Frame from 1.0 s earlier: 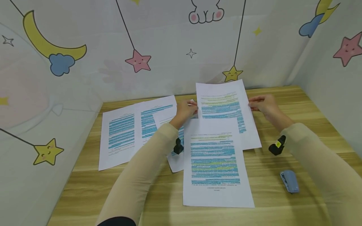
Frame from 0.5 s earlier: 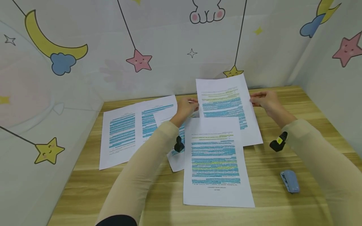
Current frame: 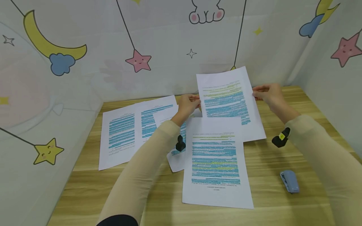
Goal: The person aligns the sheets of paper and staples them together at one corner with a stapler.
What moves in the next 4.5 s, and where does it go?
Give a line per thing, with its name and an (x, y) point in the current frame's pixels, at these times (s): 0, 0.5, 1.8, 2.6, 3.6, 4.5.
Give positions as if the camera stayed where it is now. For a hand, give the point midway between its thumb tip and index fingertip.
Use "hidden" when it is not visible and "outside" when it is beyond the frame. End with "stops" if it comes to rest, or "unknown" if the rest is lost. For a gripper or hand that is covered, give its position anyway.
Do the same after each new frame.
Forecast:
highlighted sheet of paper: (228, 105) (230, 101) (230, 87) (230, 79) (232, 71) hidden
left hand: (197, 100) (199, 98) (197, 88) (196, 82) (196, 75) unknown
right hand: (248, 92) (251, 87) (251, 72) (254, 62) (259, 52) unknown

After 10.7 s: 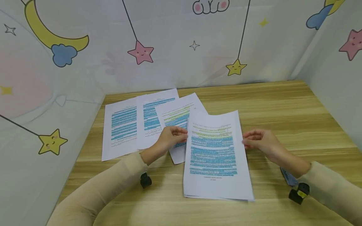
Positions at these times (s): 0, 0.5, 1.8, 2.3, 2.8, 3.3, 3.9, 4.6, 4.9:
left hand: (185, 134) (185, 137) (184, 141) (184, 141) (182, 140) (175, 136) (164, 132) (157, 129) (157, 129)
right hand: (238, 139) (238, 141) (239, 143) (238, 143) (239, 142) (236, 132) (224, 120) (214, 110) (210, 107)

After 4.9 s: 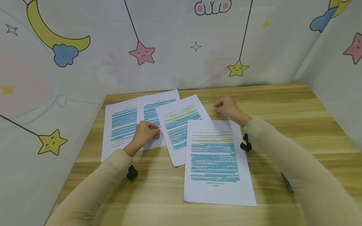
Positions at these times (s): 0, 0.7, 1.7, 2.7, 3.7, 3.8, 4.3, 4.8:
highlighted sheet of paper: (183, 127) (183, 127) (184, 127) (185, 125) (185, 118) (185, 117) (185, 115) (183, 113)
left hand: (157, 130) (158, 128) (160, 126) (159, 123) (159, 117) (159, 117) (158, 114) (155, 112)
right hand: (210, 109) (204, 108) (202, 110) (202, 108) (205, 101) (206, 101) (206, 98) (203, 96)

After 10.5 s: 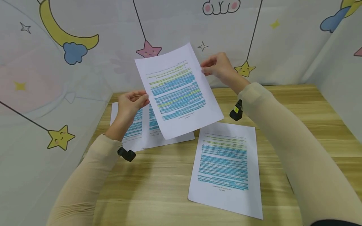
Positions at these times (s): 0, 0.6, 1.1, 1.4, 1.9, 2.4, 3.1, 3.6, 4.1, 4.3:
highlighted sheet of paper: (177, 93) (182, 98) (192, 105) (198, 108) (204, 113) (203, 121) stops
left hand: (146, 95) (152, 97) (160, 100) (165, 102) (171, 105) (176, 111) stops
right hand: (198, 69) (205, 76) (215, 83) (221, 86) (231, 94) (236, 103) (231, 112) stops

